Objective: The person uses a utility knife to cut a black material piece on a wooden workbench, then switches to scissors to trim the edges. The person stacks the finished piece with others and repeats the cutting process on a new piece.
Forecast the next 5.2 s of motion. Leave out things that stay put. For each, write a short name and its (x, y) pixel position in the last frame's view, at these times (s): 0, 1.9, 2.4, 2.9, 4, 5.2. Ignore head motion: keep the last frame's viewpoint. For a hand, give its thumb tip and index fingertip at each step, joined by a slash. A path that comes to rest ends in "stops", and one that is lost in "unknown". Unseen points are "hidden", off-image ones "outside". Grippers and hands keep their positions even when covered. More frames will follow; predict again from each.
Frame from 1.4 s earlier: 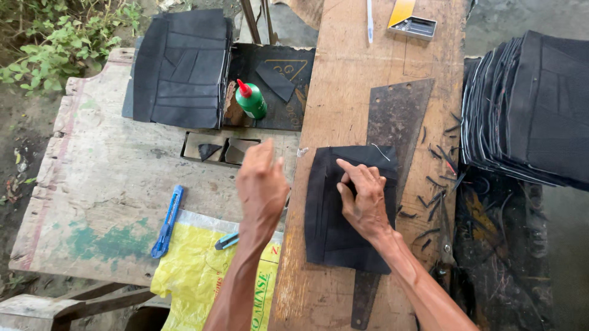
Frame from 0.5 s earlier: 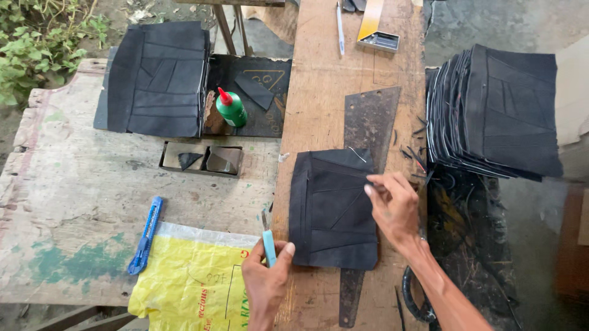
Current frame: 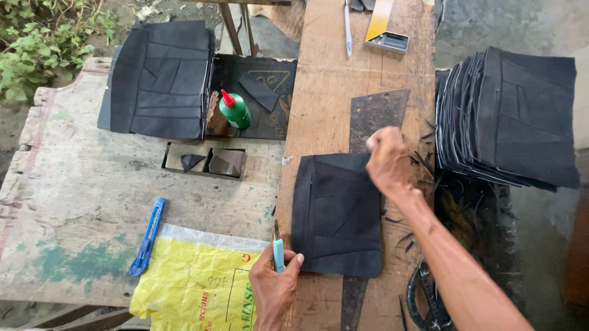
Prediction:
black patchwork leather panel: (337, 216) (538, 116) (539, 116) (531, 118) stops
black patchwork leather panel: (161, 80) (161, 80) (161, 80) (161, 80) (161, 80) (330, 212)
light blue utility knife: (278, 252) hidden hidden hidden (109, 137) (249, 249)
right hand: (373, 135)/(375, 140) (538, 162)/(574, 137) (542, 163)/(580, 138) (569, 168)/outside (299, 197)/(294, 189) (368, 224)/(373, 202)

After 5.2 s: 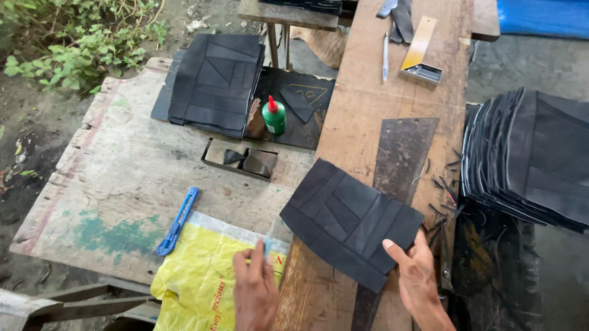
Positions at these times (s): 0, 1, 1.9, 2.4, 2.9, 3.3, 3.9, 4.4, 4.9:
black patchwork leather panel: (352, 222) (338, 207) (321, 189) (320, 186) (324, 192) (332, 195) (334, 200) (337, 205) (343, 219)
light blue utility knife: (267, 248) (245, 252) stops
black-handled scissors: (445, 267) (445, 267) (423, 286) (389, 276) (390, 282) (393, 285) (396, 278) (397, 276) (406, 273)
left hand: (274, 259)/(262, 243) (367, 249)/(363, 237) (356, 227)/(361, 223) (363, 221)/(363, 214) (363, 225)/(370, 230) (370, 233)/(374, 240) (369, 240)/(374, 252) (372, 248)/(378, 255) (371, 264)/(377, 267)
right hand: (387, 240)/(393, 220) (450, 282)/(452, 267) (386, 319)/(401, 317) (369, 291)/(375, 296) (369, 288)/(377, 302) (372, 301)/(372, 309) (374, 286)/(375, 301) (377, 290)/(373, 299) (384, 280)/(378, 282)

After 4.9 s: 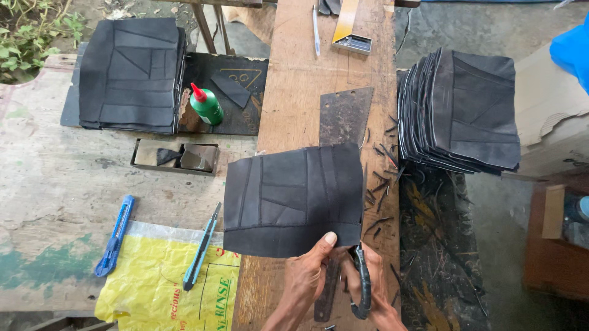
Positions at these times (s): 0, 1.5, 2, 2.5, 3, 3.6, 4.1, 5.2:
black patchwork leather panel: (294, 200) (333, 218) (303, 223) (303, 222) (300, 217) (290, 208) (292, 213) (297, 216)
black-handled scissors: (360, 241) (392, 226) (386, 227) (385, 225) (396, 223) (373, 237) (369, 238) (369, 242)
left hand: (327, 239)/(335, 241) (284, 233)/(278, 215) (225, 209)/(225, 196) (310, 277)/(300, 249) (328, 244)/(315, 225) (320, 245)/(316, 234) (322, 249)/(326, 244) (325, 251)/(332, 247)
right hand: (341, 252)/(336, 254) (371, 237)/(368, 238) (365, 239)/(364, 239) (365, 236)/(362, 236) (367, 243)/(367, 243) (352, 259)/(358, 253) (347, 256)/(348, 233) (356, 259)/(354, 257)

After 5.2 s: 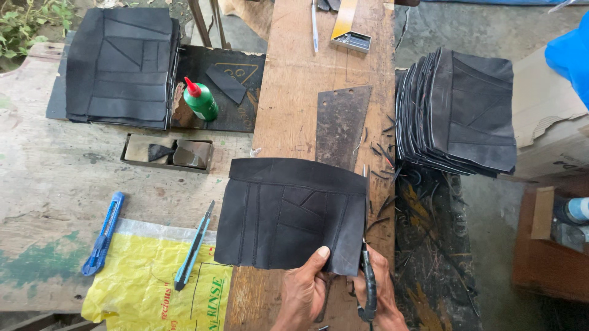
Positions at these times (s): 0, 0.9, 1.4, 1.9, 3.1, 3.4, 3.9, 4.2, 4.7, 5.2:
black patchwork leather panel: (292, 215) (277, 193) (277, 193) (277, 193) (267, 192) (267, 192) (267, 192) (260, 192) (278, 193) (291, 196)
black-handled scissors: (364, 243) (366, 231) (371, 215) (361, 208) (359, 207) (361, 204) (377, 202) stops
rusty tapered saw blade: (341, 138) (341, 138) (341, 138) (341, 138) (341, 138) (341, 138) (341, 138) (336, 173) (361, 177) (357, 175)
left hand: (320, 251)/(327, 247) (264, 225)/(257, 203) (261, 222)/(256, 203) (259, 222)/(256, 204) (370, 264)/(358, 244) (363, 252)/(361, 241) (238, 193)/(226, 179) (232, 192)/(240, 183) (269, 225)/(260, 207) (282, 233)/(275, 218)
right hand: (350, 260)/(348, 257) (352, 245)/(363, 259) (358, 236)/(392, 228) (354, 234)/(384, 218) (356, 232)/(378, 221) (364, 231)/(375, 217) (328, 237)/(330, 224) (315, 233)/(313, 203) (335, 243)/(340, 208) (352, 239)/(350, 211)

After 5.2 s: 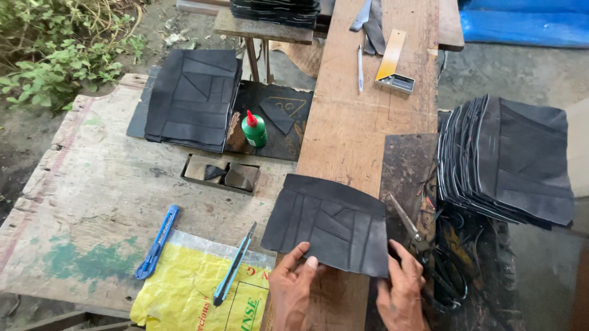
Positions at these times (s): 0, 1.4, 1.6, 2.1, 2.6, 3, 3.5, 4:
black patchwork leather panel: (327, 224) (307, 190) stops
light blue utility knife: (235, 265) (235, 265) (240, 244) (337, 288) (364, 310) (350, 304) (333, 296) (323, 268)
black-handled scissors: (419, 240) (419, 240) (419, 240) (421, 239) (429, 248) (432, 248) (421, 234) (410, 205)
rusty tapered saw blade: (403, 207) (403, 207) (403, 207) (403, 207) (403, 207) (395, 211) (381, 204) (360, 191)
left hand: (316, 261)/(310, 245) (244, 253)/(227, 234) (243, 261)/(232, 251) (354, 307)/(350, 289) (372, 323)/(365, 304) (360, 327)/(357, 318) (345, 315)/(333, 322) (337, 290)/(332, 288)
right hand: (386, 276)/(387, 247) (362, 250)/(367, 228) (376, 251)/(378, 235) (409, 266)/(428, 241) (395, 287)/(411, 258) (390, 281)/(410, 254) (397, 261)/(417, 234) (376, 188)/(378, 168)

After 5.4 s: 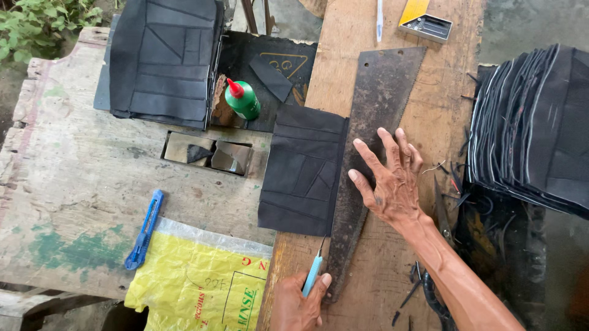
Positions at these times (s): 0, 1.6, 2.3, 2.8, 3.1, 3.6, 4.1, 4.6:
right hand: (353, 174)/(357, 144) (352, 173)/(355, 144) (346, 190)/(355, 143) (343, 211)/(355, 142) stops

